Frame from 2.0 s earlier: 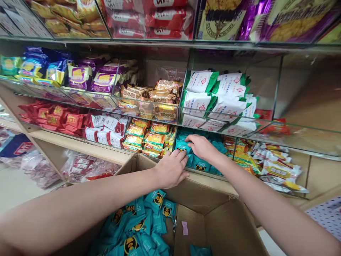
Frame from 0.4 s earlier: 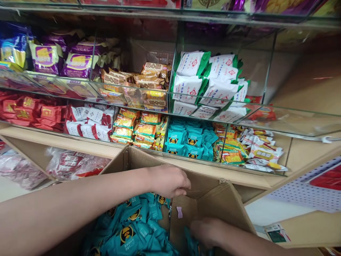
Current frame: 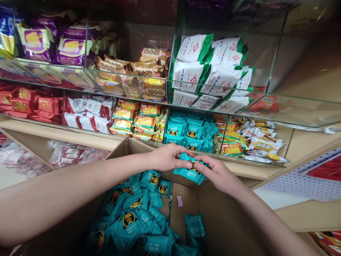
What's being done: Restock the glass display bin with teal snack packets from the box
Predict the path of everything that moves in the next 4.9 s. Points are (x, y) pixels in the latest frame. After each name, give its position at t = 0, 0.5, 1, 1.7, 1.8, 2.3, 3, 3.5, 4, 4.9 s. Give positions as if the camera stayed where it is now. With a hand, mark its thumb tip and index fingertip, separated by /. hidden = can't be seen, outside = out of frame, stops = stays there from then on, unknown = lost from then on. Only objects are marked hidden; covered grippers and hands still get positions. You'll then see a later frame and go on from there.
teal snack packet: (191, 168) (191, 164) (208, 132) (194, 133) stops
teal snack packet: (195, 227) (195, 227) (195, 227) (195, 227) (195, 227) (190, 208) (184, 184) (196, 166) (199, 159) (200, 158)
left hand: (194, 167)/(195, 160) (193, 162)/(188, 154) (179, 143)/(183, 140) (176, 139)/(179, 140) (177, 140)/(178, 141) (187, 163)/(191, 162) (191, 168)/(194, 162) (200, 166)/(196, 159) (200, 164)/(192, 157) (185, 160)/(200, 150)
right hand: (195, 164)/(189, 161) (193, 169)/(199, 157) (210, 139)/(214, 127) (192, 141)/(188, 138) (192, 142)/(189, 139) unknown

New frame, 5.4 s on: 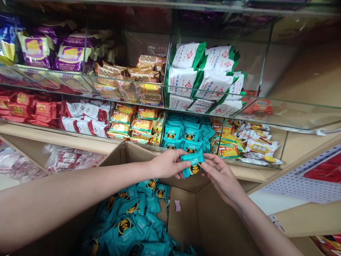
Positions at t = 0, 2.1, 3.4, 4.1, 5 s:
teal snack packet: (193, 164) (191, 136) stops
teal snack packet: hidden hidden (185, 176) (189, 172) (208, 141)
left hand: (194, 165)/(193, 161) (177, 155)/(183, 147) (188, 173)/(191, 167) (196, 164)/(192, 164) (182, 189)/(188, 186)

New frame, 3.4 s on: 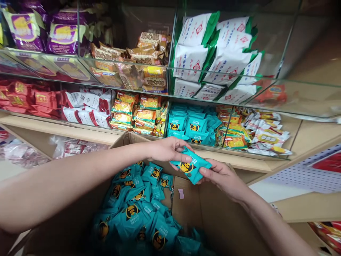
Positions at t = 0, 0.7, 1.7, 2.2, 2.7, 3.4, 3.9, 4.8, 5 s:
teal snack packet: (191, 165) (196, 161) (214, 130) (216, 130) (216, 133) (216, 133) (216, 133) (216, 133) hidden
teal snack packet: hidden hidden hidden hidden hidden (174, 215) (190, 155) (201, 148) (224, 128)
left hand: (193, 162)/(195, 157) (202, 152)/(197, 153) (186, 178)/(192, 174) (178, 184)/(184, 177) (176, 181)/(181, 171) (173, 179)/(179, 168) (197, 157)/(199, 159) (198, 150)/(196, 146) (193, 151)/(197, 139)
right hand: (202, 170)/(196, 171) (204, 164)/(205, 157) (219, 135)/(224, 136) (217, 134)/(225, 131) (176, 237)/(167, 223) (183, 216)/(174, 209) (204, 154)/(202, 151) (209, 156)/(214, 143) (222, 136)/(234, 129)

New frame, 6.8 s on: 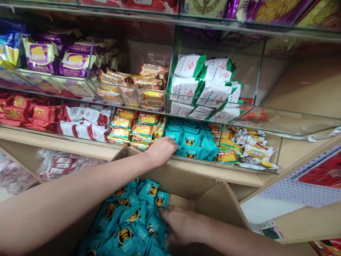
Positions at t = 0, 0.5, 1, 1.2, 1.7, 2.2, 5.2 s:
teal snack packet: hidden (155, 228) (181, 174) (183, 171) (185, 171) (191, 138) (192, 137)
right hand: (168, 250)/(164, 224) (154, 245)/(156, 226) (189, 170)/(186, 169) (196, 164)/(193, 170) (188, 174)/(189, 162) (197, 143)/(196, 133) (204, 186)/(204, 181)

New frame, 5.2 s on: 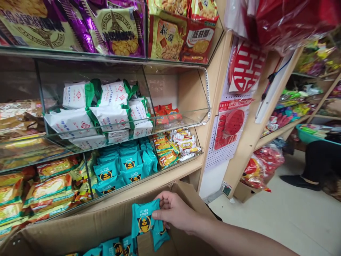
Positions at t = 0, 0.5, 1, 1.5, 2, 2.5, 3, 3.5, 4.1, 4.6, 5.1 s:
teal snack packets: (148, 221) (148, 223) (143, 205) (123, 213) (117, 201) (124, 163) (121, 155) hidden hidden hidden hidden
teal snack packet: (160, 245) (160, 245) (160, 245) (160, 245) (160, 245) (160, 245) (160, 245) (160, 245) outside (111, 230) (115, 219)
right hand: (150, 216)/(155, 206) (151, 219)/(155, 207) (152, 202)/(153, 192) (134, 202)/(136, 194) (128, 213)/(126, 197) (119, 159)/(123, 156) (109, 152)/(111, 145) (133, 244)/(131, 245) (165, 253)/(145, 253) (123, 231)/(117, 205) (129, 202)/(135, 204)

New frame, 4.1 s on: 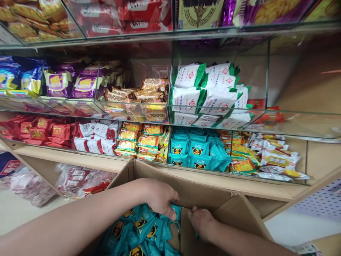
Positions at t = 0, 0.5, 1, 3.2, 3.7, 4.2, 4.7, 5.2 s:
teal snack packet: (196, 232) (189, 189) (192, 183) (197, 140) stops
teal snack packet: hidden hidden hidden hidden hidden (192, 248) (199, 198) (199, 191)
left hand: (178, 221)/(181, 202) (200, 192)/(199, 173) (198, 172)/(196, 174) (187, 218)/(191, 206) (181, 222)/(185, 206) (183, 219)/(189, 202) (205, 187)/(202, 188) (198, 174)/(194, 181)
right hand: (205, 237)/(187, 221) (196, 196)/(194, 172) (204, 176)/(206, 181) (196, 133)/(196, 134) unknown

